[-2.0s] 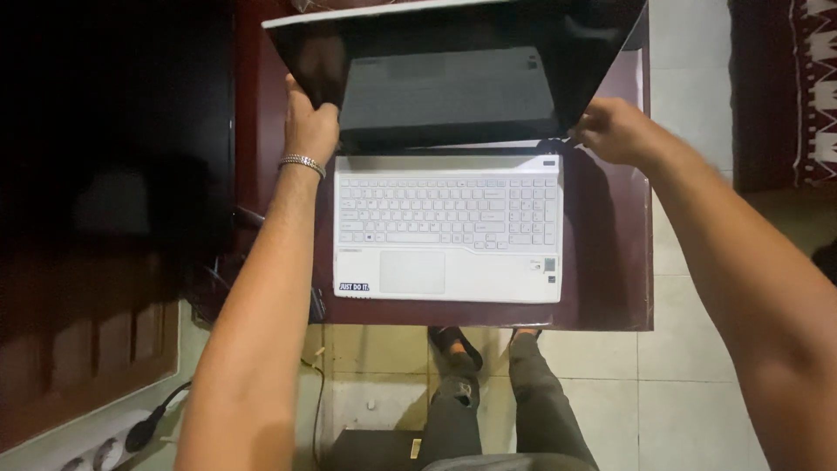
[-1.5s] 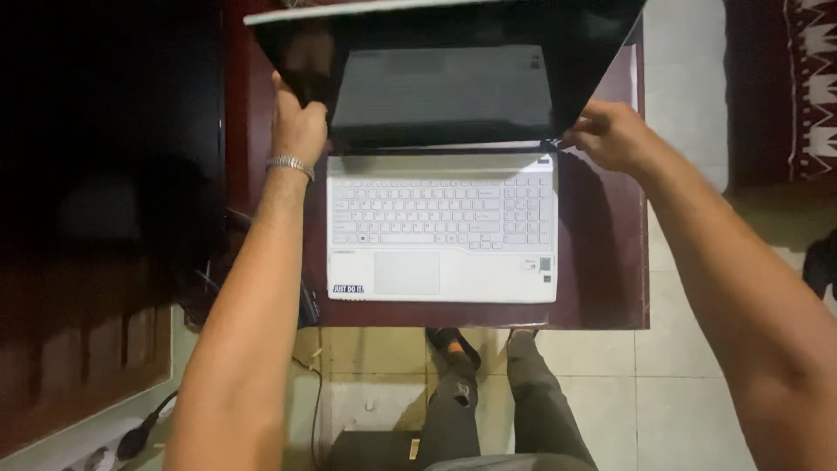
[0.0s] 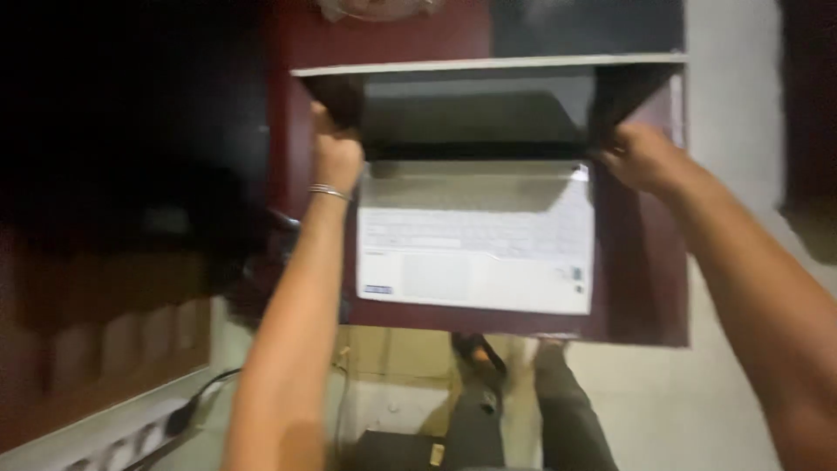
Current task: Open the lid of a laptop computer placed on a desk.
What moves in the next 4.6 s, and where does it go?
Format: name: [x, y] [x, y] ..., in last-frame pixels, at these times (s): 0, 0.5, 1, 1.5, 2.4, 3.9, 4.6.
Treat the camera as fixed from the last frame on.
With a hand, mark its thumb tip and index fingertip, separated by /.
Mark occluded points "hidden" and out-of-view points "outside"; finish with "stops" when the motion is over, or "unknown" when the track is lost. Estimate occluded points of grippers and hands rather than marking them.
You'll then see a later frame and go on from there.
left hand: [349, 124]/[335, 99] [361, 123]/[353, 112] [358, 126]/[347, 98] [369, 138]/[363, 122] [374, 154]/[377, 135] [376, 151]/[370, 137] [369, 155]/[348, 118]
right hand: [602, 156]/[597, 148] [604, 163]/[595, 158] [602, 162]/[595, 150] [609, 165]/[605, 152] [616, 164]/[613, 138] [603, 169]/[599, 150] [642, 139]/[677, 88]

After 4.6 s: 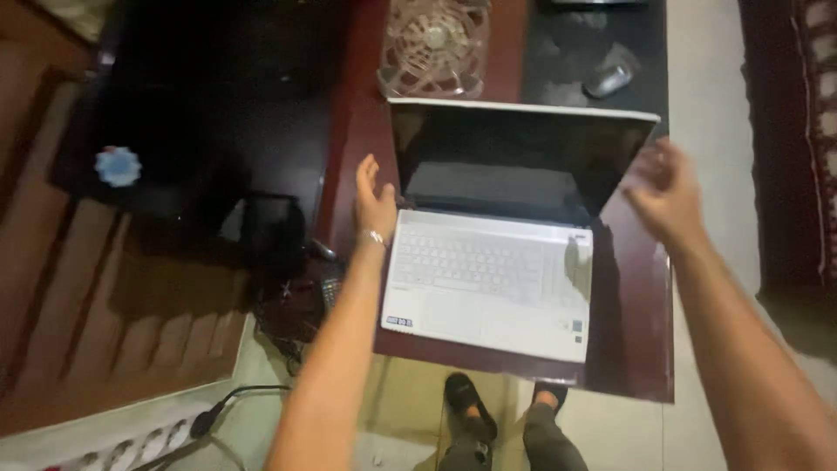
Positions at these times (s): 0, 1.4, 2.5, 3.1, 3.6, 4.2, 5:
white laptop: [494, 226] [479, 239] [487, 241] [482, 248] [477, 259] [482, 269] [484, 253]
left hand: [393, 194]/[376, 163] [385, 204]/[393, 194] [404, 200]/[414, 192] [399, 213]/[409, 201] [400, 211]/[400, 209] [400, 211]/[408, 210] [397, 210]/[398, 202]
right hand: [626, 188]/[654, 148] [598, 234]/[596, 198] [575, 219]/[567, 208] [577, 200]/[560, 210] [568, 230]/[566, 228] [573, 232]/[567, 227] [575, 239]/[573, 233]

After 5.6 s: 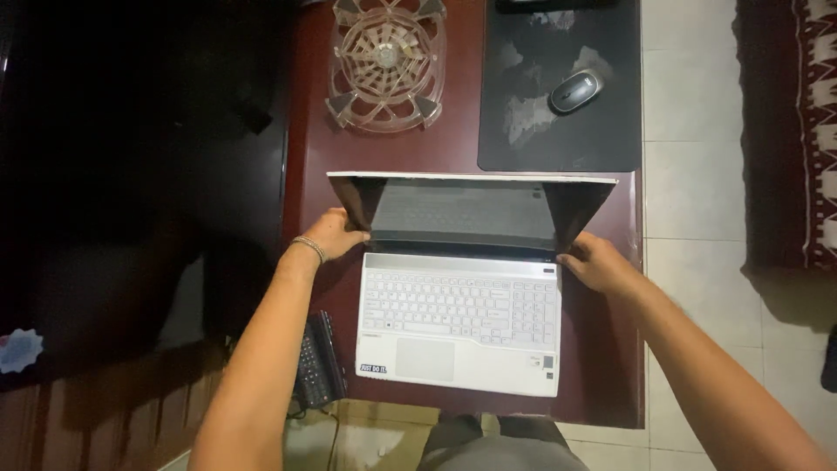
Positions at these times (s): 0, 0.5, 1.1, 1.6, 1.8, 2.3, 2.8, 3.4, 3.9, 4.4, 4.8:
white laptop: [462, 275] [462, 276] [456, 295] [456, 295] [456, 295] [456, 295] [456, 295] [456, 295] [456, 295] [456, 295] [463, 291]
left hand: [367, 237]/[365, 228] [364, 235]/[364, 211] [408, 328]/[393, 310] [464, 422]/[446, 402] [423, 410]/[393, 395] [370, 363]/[336, 340] [369, 370]/[333, 344] [368, 379]/[335, 343] [381, 384]/[338, 353] [392, 321]/[362, 292] [366, 255]/[358, 223]
right hand: [561, 260]/[560, 252] [572, 249]/[569, 224] [585, 313]/[604, 292] [554, 421]/[560, 395] [564, 424]/[576, 390] [543, 406]/[562, 377] [535, 396]/[545, 371] [541, 389]/[551, 361] [544, 390]/[551, 360] [577, 336]/[604, 304] [568, 263]/[565, 237]

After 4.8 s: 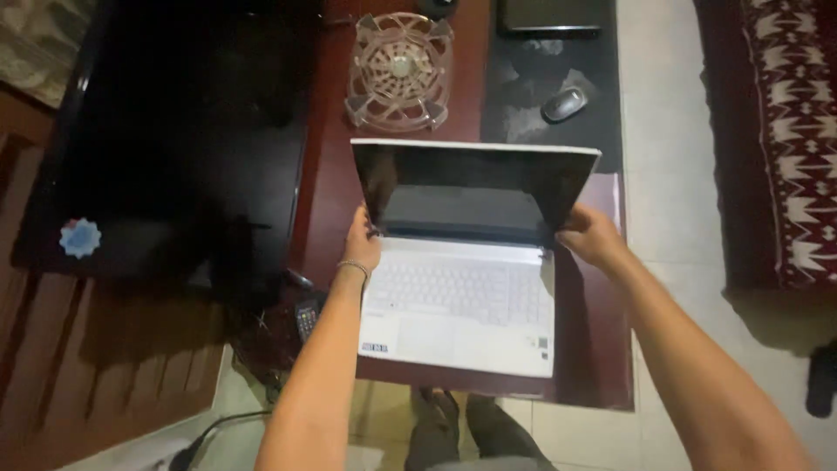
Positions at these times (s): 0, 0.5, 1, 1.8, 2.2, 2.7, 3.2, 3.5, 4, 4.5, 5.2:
left hand: [373, 234]/[366, 203] [383, 220]/[381, 204] [387, 211]/[379, 212] [392, 201]/[389, 206] [397, 210]/[401, 209] [390, 210]/[392, 206] [393, 206]/[397, 210] [391, 209]/[392, 215] [391, 219]/[397, 208] [389, 213]/[391, 205] [389, 210]/[391, 204]
right hand: [560, 235]/[556, 212] [556, 223]/[553, 215] [558, 224]/[555, 221] [578, 230]/[575, 222] [574, 225]/[559, 211] [568, 225]/[566, 223] [570, 226]/[559, 214] [570, 228]/[557, 215] [549, 230]/[545, 215] [554, 234]/[550, 213] [549, 234]/[547, 209]

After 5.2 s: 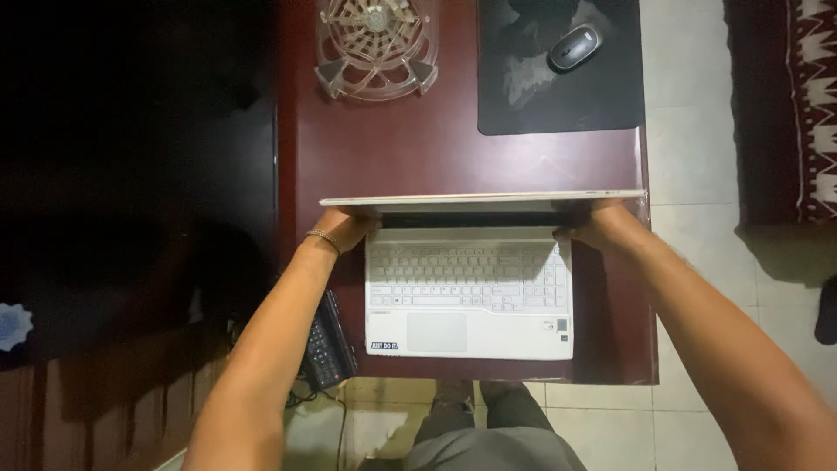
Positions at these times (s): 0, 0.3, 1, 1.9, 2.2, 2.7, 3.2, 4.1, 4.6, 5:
white laptop: [469, 267] [471, 270] [467, 270] [467, 282] [468, 285] [471, 267] [471, 259] [470, 253] stops
left hand: [377, 221]/[379, 213] [378, 219]/[377, 226] [377, 220]/[375, 224] [374, 218]/[378, 223] [373, 218]/[377, 220] [370, 222]/[372, 215] [370, 219]/[368, 224] [365, 227]/[362, 215] stops
right hand: [559, 234]/[555, 205] [561, 236]/[553, 213] [574, 219]/[566, 213] [565, 218]/[557, 216] [570, 224]/[555, 213] [566, 218]/[558, 213] [565, 220]/[561, 220] stops

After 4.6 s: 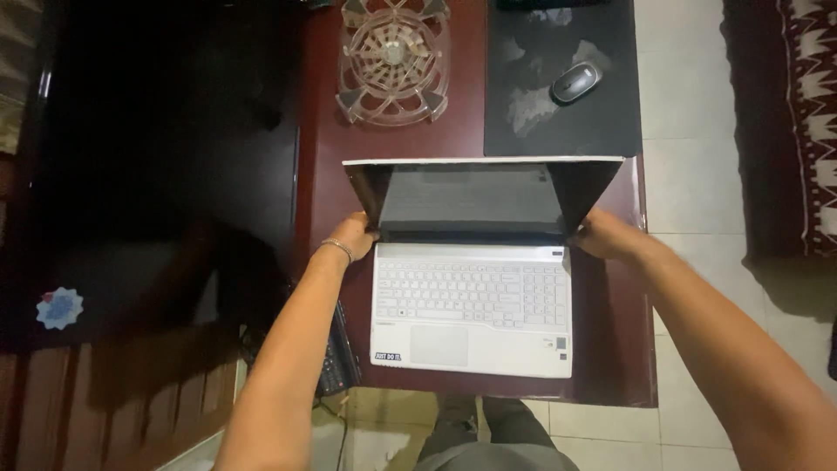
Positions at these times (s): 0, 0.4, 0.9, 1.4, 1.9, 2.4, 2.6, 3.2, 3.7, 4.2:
left hand: [377, 234]/[374, 224] [373, 234]/[375, 219] [368, 243]/[375, 223] [370, 261]/[366, 256] [377, 268]/[376, 259] [377, 273]/[376, 264] [376, 275]/[375, 266] [372, 272]/[370, 262] [321, 337]/[345, 333] [439, 307]/[408, 304]
right hand: [570, 239]/[562, 231] [570, 239]/[565, 233] [576, 250]/[568, 232] [575, 274]/[576, 270] [571, 277]/[570, 275] [574, 281]/[572, 274] [572, 281]/[572, 275] [562, 278]/[562, 272] [593, 267]/[589, 270] [672, 204]/[672, 185]

